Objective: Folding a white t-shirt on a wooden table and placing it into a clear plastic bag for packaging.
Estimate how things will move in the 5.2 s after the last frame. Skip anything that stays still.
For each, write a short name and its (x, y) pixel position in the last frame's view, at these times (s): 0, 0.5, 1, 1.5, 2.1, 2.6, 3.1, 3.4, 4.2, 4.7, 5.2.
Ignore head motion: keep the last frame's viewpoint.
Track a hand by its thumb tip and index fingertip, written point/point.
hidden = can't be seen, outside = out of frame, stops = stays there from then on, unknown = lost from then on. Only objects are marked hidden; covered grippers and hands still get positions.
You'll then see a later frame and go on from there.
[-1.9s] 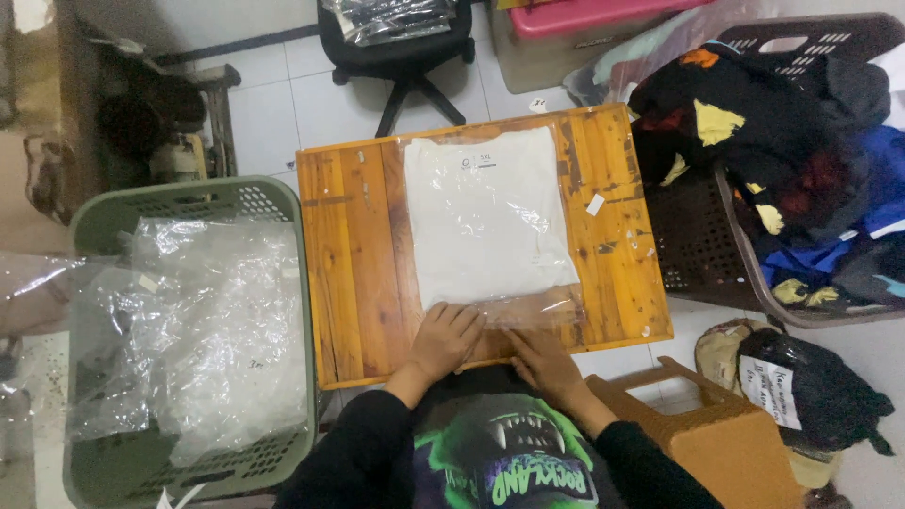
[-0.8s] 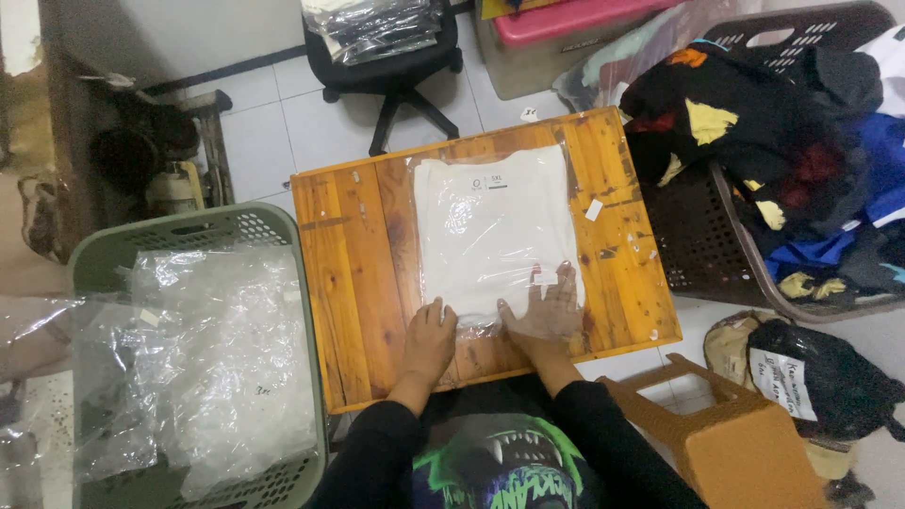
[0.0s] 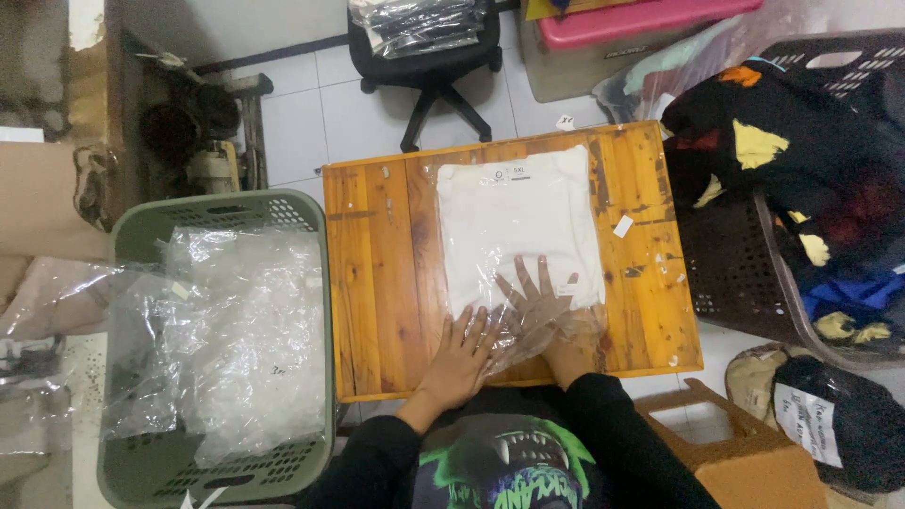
folded white t-shirt in clear plastic bag: (519, 239) (519, 239) (519, 239) (519, 239) (519, 239) (519, 239) (519, 239) (519, 239) (519, 239) (528, 266) (528, 329)
left hand: (497, 366)/(503, 325) (486, 338)/(473, 298) (487, 340)/(477, 298) (488, 342)/(478, 301) (475, 343)/(452, 297) (480, 271)/(463, 236) (474, 192)/(448, 168) (473, 210)/(453, 179) (466, 312)/(431, 294) (454, 335)/(451, 332) (401, 314)/(373, 276)
right hand: (577, 282)/(542, 258) (510, 349)/(504, 310) (548, 341)/(574, 301) (548, 336)/(588, 299) (594, 379)/(602, 373) (571, 256)/(593, 224) (557, 191)/(571, 164) (582, 201)/(589, 172) (611, 299)/(626, 272) (623, 326)/(617, 321) (705, 302)/(717, 246)

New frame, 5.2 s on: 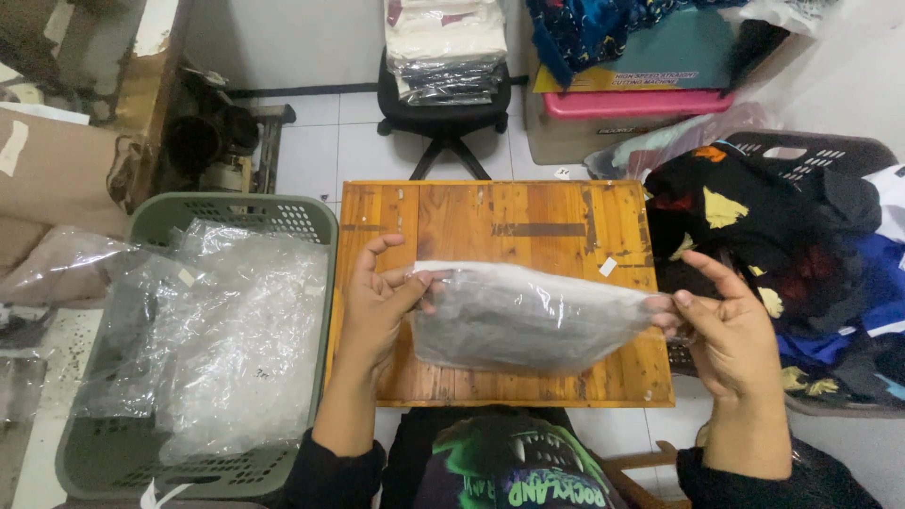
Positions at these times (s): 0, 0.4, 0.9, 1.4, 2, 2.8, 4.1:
folded white t-shirt in clear plastic bag: (526, 315) (505, 314) (503, 298) stops
left hand: (426, 276)/(404, 244) (434, 264)/(419, 235) (434, 201)/(413, 204) (437, 214)/(426, 209) (440, 198)/(438, 187) (439, 193)/(441, 195) (450, 223)/(442, 216)
right hand: (677, 297)/(687, 255) (616, 277)/(631, 239) (583, 195)/(593, 196) (573, 214)/(578, 212) (570, 198)/(575, 186) (575, 203)/(574, 203) (559, 253)/(548, 225)

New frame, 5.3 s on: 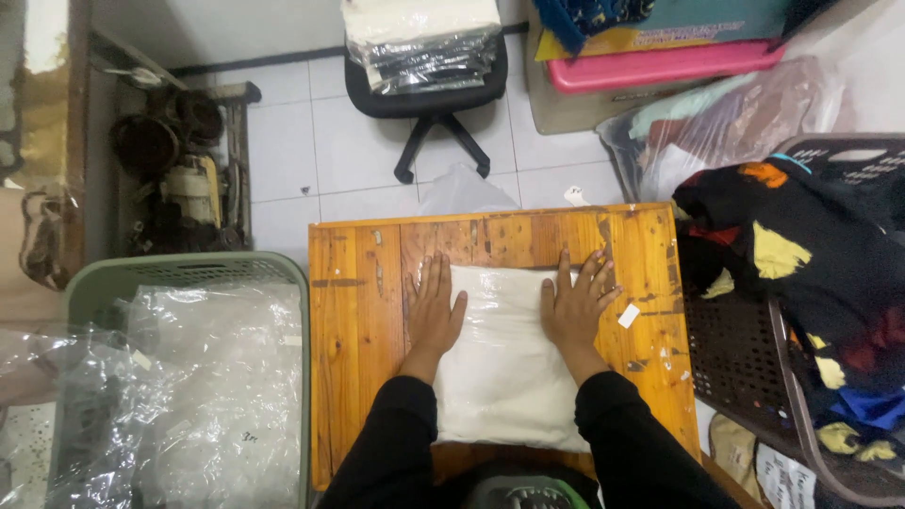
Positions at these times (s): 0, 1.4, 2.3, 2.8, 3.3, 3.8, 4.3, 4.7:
folded white t-shirt in clear plastic bag: (508, 355) (508, 355) (508, 355) (508, 355) (508, 355) (502, 359) (492, 308) (498, 348)
left hand: (461, 285)/(445, 254) (465, 424)/(444, 385) (485, 353)/(471, 314) (465, 398)/(458, 359) (462, 428)/(445, 388) (424, 312)/(411, 309) (377, 335)/(374, 322) (397, 429)/(414, 428)
right hand: (549, 280)/(566, 249) (542, 406)/(556, 364) (503, 345)/(509, 312) (521, 411)/(519, 371) (521, 433)/(524, 391) (565, 306)/(587, 289) (608, 315)/(622, 299) (595, 428)/(585, 430)

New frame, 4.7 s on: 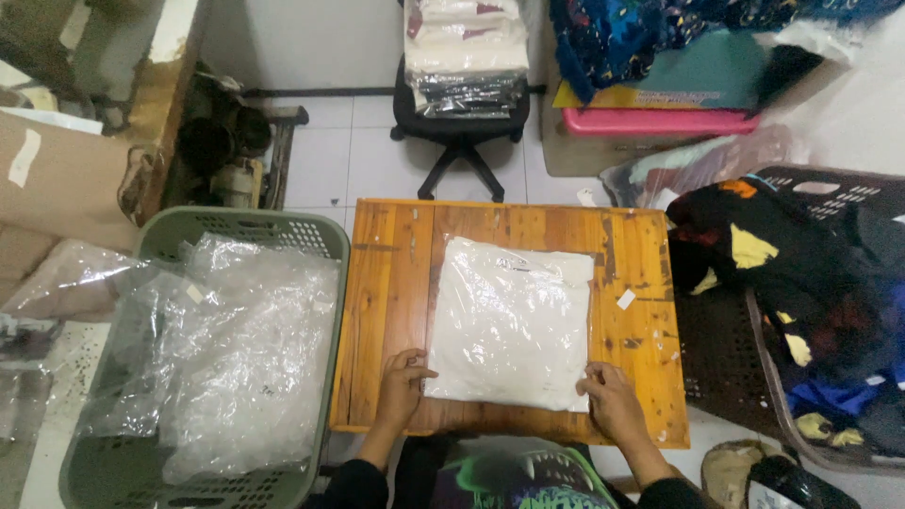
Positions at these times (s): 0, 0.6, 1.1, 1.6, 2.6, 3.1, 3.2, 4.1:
folded white t-shirt in clear plastic bag: (511, 324) (506, 344) (506, 344) (506, 344) (507, 347) (514, 355) (515, 356) (536, 361)
left hand: (420, 371)/(436, 370) (466, 402)/(450, 365) (463, 307)/(440, 280) (461, 302)/(439, 274) (460, 398)/(440, 394) (462, 419)/(448, 412) (460, 416)/(450, 409) (468, 327)/(447, 313)
right hand: (596, 390)/(587, 391) (544, 394)/(553, 355) (538, 295)/(553, 271) (535, 290)/(547, 265) (572, 392)/(589, 385) (581, 382)/(578, 370) (580, 369)/(581, 370) (581, 407)/(576, 407)

